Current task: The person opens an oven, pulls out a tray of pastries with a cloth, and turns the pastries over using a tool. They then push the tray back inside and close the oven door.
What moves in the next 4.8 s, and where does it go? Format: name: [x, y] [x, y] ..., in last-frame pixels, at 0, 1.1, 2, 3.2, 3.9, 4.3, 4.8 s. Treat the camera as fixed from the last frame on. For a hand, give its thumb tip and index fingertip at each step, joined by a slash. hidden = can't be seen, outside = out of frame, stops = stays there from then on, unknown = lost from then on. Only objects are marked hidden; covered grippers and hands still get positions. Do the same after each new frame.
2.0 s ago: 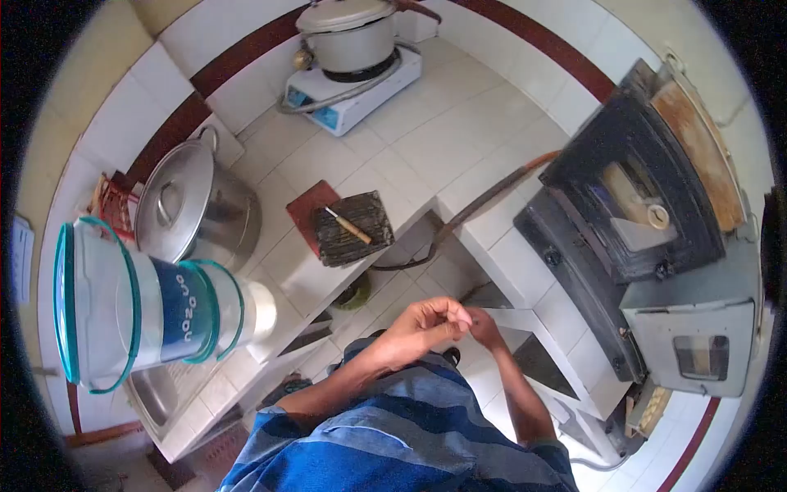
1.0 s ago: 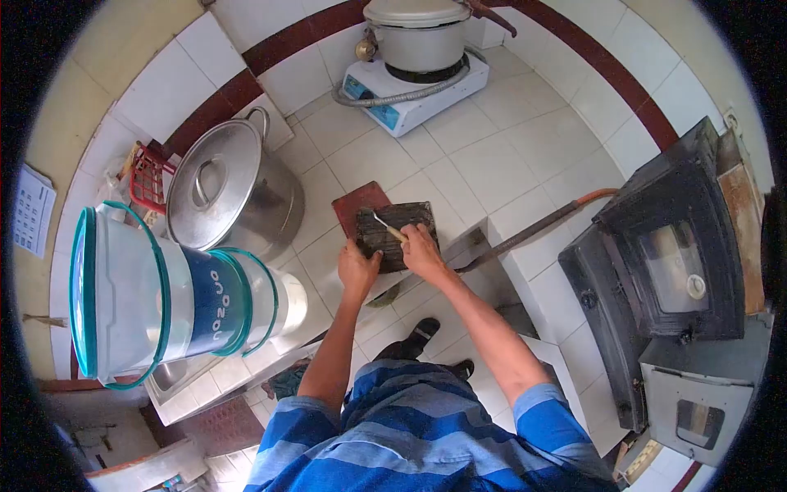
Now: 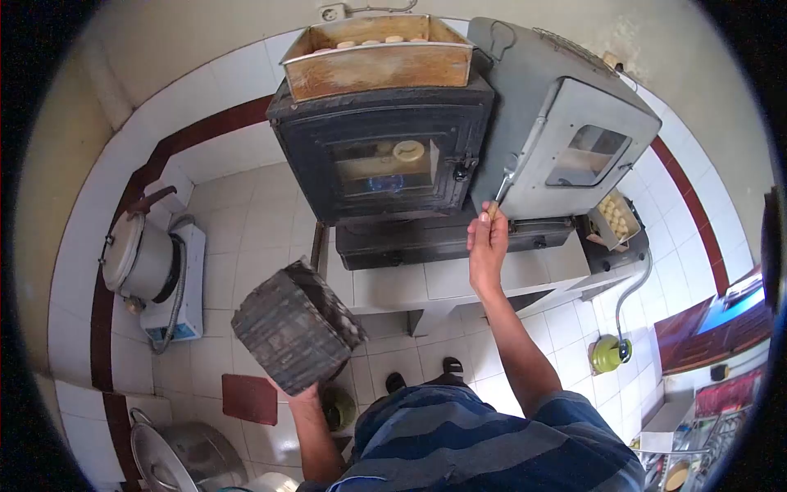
dark checked cloth pot holder: [296, 327] [380, 364] [455, 342] [374, 252] [364, 246] [364, 248] [357, 223]
small spatula with wooden handle: [499, 197] [500, 174] [503, 282] [415, 158] [400, 172] [404, 204] [411, 212]
black oven door with glass window: [381, 166] [388, 170] [351, 216] [229, 227] stops
square metal baking tray of pastries: hidden hidden [391, 160] [383, 159] [378, 167] [379, 177] [382, 181]
small round pastry: hidden hidden hidden hidden hidden [377, 200] [384, 250]
left hand: [259, 356]/[272, 331] [342, 361]/[366, 347] [416, 342]/[439, 331] [342, 256]/[365, 242] [337, 240]/[363, 222] [337, 238]/[365, 215] [367, 226]/[378, 215]
right hand: [483, 214]/[478, 207] [478, 187]/[473, 190] [489, 308]/[482, 299] [444, 189]/[430, 167] [439, 186]/[431, 178] [450, 214]/[444, 206] [458, 223]/[448, 209]

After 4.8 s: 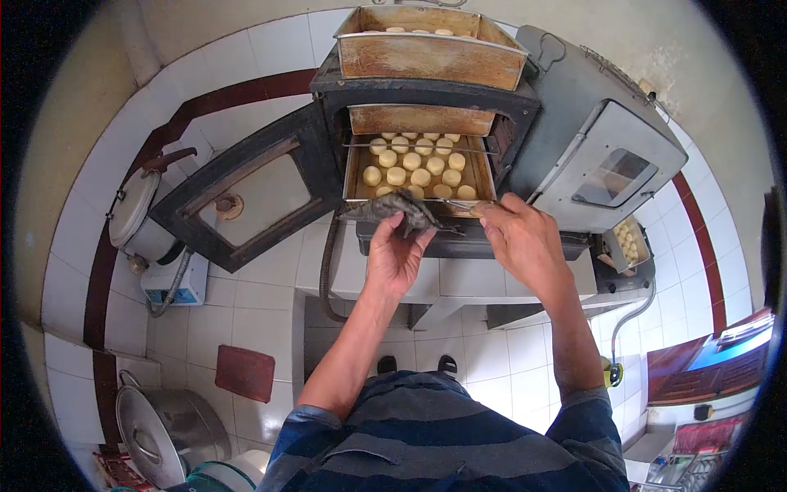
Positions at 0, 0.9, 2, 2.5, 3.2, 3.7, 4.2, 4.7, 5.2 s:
dark checked cloth pot holder: [393, 209] [402, 210] [395, 257] [397, 257] [397, 256] [396, 256] [396, 255] [398, 246] [403, 253]
small spatula with wooden handle: [460, 205] [491, 200] [463, 170] [469, 166] [467, 162] [468, 154] [466, 161] [466, 166] [468, 216]
square metal baking tray of pastries: [418, 171] [418, 165] [418, 201] [420, 200] [420, 200] [419, 199] [419, 199] [419, 194] [421, 186]
small round pastry: hidden [446, 142] [446, 142] [438, 154] [436, 152] [436, 155] [435, 159] [435, 150] [435, 150]
small round pastry: [371, 176] [371, 180] [371, 200] stops
left hand: [399, 214]/[409, 204] [397, 196]/[407, 198] [390, 249]/[397, 249] [391, 251]/[400, 247] [391, 250]/[399, 245] [391, 249]/[401, 244] [391, 247]/[401, 243] [391, 239]/[401, 236] [387, 253]/[404, 235]
right hand: [492, 224]/[484, 209] [514, 224]/[507, 204] [489, 178]/[481, 171] [481, 165]/[488, 168] [488, 164]/[485, 162] [496, 167]/[492, 159] [491, 179]/[479, 164] [508, 184]/[496, 170] [510, 222]/[497, 211]

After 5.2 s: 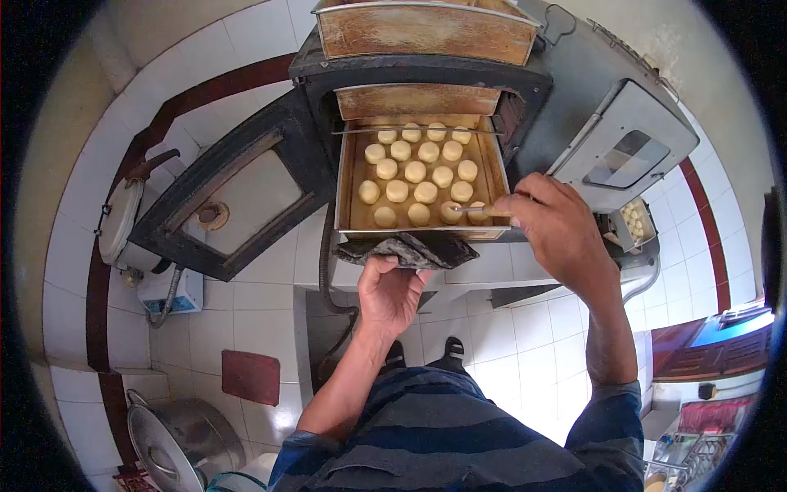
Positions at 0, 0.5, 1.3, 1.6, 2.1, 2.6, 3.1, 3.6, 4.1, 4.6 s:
small spatula with wooden handle: [480, 210] [456, 211] [453, 218] [449, 211] [449, 196] [472, 219] [408, 195] [402, 199] [394, 185] [391, 172]
small round pastry: [418, 214] [405, 208] [404, 209] [402, 206] [403, 206] [413, 218] stops
small round pastry: [369, 192] [369, 192] [369, 192] [369, 192] [369, 192] [369, 192] [369, 192] [355, 190] [354, 176] [351, 179]
right hand: [527, 215]/[511, 204] [495, 220]/[479, 211] [482, 215]/[477, 209] [491, 208]/[487, 205] [496, 206]/[477, 193] [519, 227]/[500, 214] [443, 204]/[425, 189] [435, 193]/[430, 189] [429, 185]/[422, 177] [439, 186]/[410, 168]

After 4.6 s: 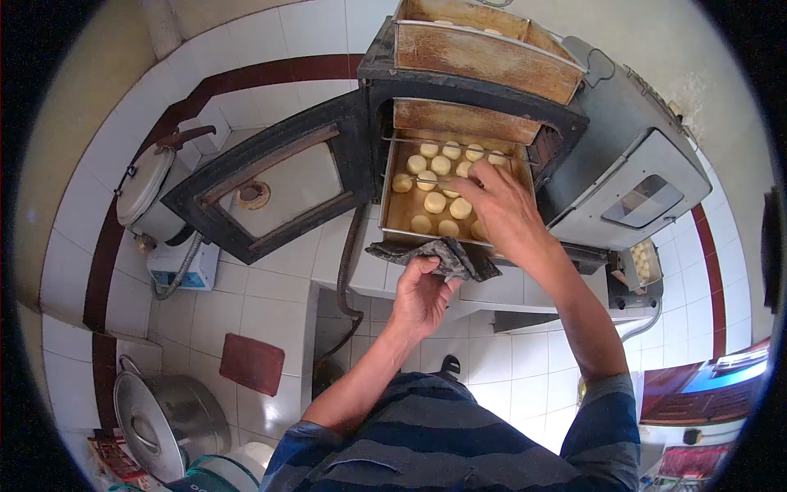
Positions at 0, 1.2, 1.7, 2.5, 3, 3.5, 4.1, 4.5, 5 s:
dark checked cloth pot holder: [435, 258] [439, 257] [399, 265] [401, 224] [407, 258] [416, 265] [412, 262] [417, 251] [436, 228]
small spatula with wooden handle: [440, 183] [568, 282] [532, 315] [510, 308] [485, 277] [495, 226] [491, 187] [504, 180] [528, 131]
square metal baking tray of pastries: [455, 187] [467, 195] [458, 216] [480, 213] [483, 193] [478, 164] [469, 148] [474, 151] [474, 151]
small round pastry: [475, 153] [481, 162] [491, 191] [518, 215] [515, 205] [504, 172] hidden hidden hidden
small round pastry: [448, 229] [442, 235] [415, 248] hidden hidden hidden hidden hidden hidden
small round pastry: [402, 183] [408, 202] [401, 199] [441, 171] [455, 146] [455, 133] hidden hidden hidden
left hand: [434, 257]/[443, 244] [432, 242]/[435, 237] [394, 242]/[402, 225] [403, 189]/[419, 190] [400, 216]/[420, 220] [396, 249]/[414, 241] [378, 266]/[405, 249] [387, 256]/[415, 243] [415, 236]/[439, 212]
right hand: [481, 203]/[458, 182] [571, 304]/[571, 293] [540, 327]/[539, 316] [522, 325]/[526, 311] [499, 297]/[502, 283] [507, 252]/[511, 237] [503, 211]/[507, 197] [523, 204]/[526, 187] [545, 158]/[543, 133]

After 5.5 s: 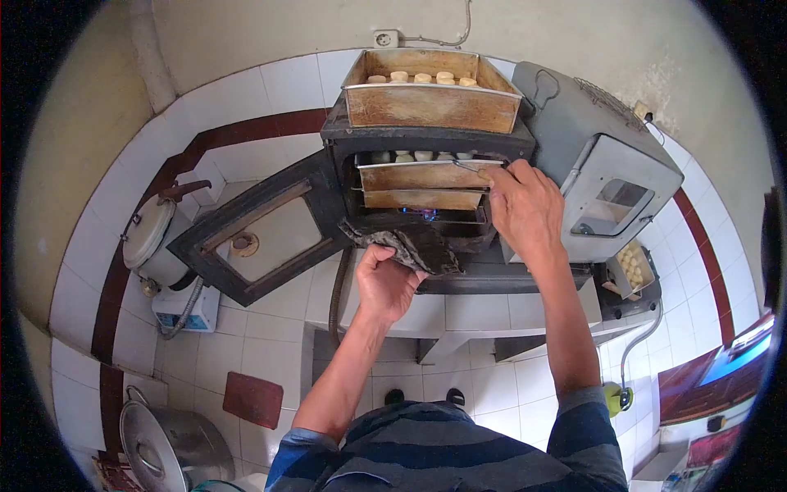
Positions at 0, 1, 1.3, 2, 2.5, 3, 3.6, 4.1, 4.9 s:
dark checked cloth pot holder: [406, 246] [408, 220] [409, 217] [381, 257] [356, 291] [352, 284] [357, 244] [366, 272] [351, 327]
small spatula with wooden handle: [477, 172] [485, 217] [487, 219] [560, 261] [545, 296] [530, 314] [514, 315] [479, 283] [468, 209]
deep square metal baking tray of pastries: [428, 171] [425, 182] [426, 182] [415, 206] [407, 231] [428, 240] [445, 229] [443, 206] [432, 180]
left hand: [388, 247]/[411, 228] [402, 207]/[419, 207] [406, 199]/[415, 208] [385, 235]/[399, 232] [347, 258]/[367, 246] [348, 240]/[373, 232] [366, 197]/[392, 201] [342, 210]/[388, 212] [305, 312]/[350, 303]
right hand: [498, 190]/[497, 174] [513, 236]/[509, 219] [515, 239]/[513, 221] [574, 274]/[575, 259] [551, 306]/[550, 292] [540, 325]/[541, 310] [525, 327]/[527, 312] [494, 301]/[497, 284] [488, 233]/[489, 218]

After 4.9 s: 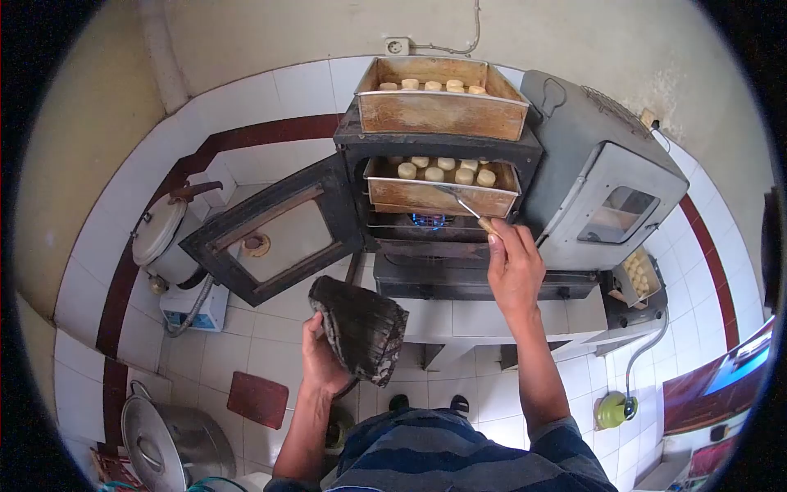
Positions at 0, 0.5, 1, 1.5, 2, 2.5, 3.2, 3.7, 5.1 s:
dark checked cloth pot holder: [359, 330] [308, 363] [287, 380] [270, 398] [263, 392] stops
small spatula with wooden handle: [476, 214] [481, 202] [481, 191] [353, 309] [278, 364] [259, 381] [269, 382] stops
black oven door with glass window: [278, 235] [278, 235] [278, 235] [278, 235] [278, 235] [278, 235] [278, 235] [281, 253] [441, 225]
deep square metal baking tray of pastries: [441, 186] [444, 177] [443, 170] stops
left hand: [315, 312]/[359, 304] [257, 361]/[288, 341] [245, 385]/[264, 361] [233, 407]/[247, 386] [244, 437]/[251, 434] [255, 425]/[249, 425] [189, 284]/[213, 271] [223, 301]/[224, 281] [501, 255]/[495, 264]
right hand: [495, 238]/[497, 224] [502, 224]/[503, 212] [499, 212]/[500, 200] [376, 315]/[374, 305] [301, 369]/[291, 364] [293, 393]/[271, 388] [449, 371]/[442, 365] [498, 441]/[498, 438] [524, 456]/[521, 457]

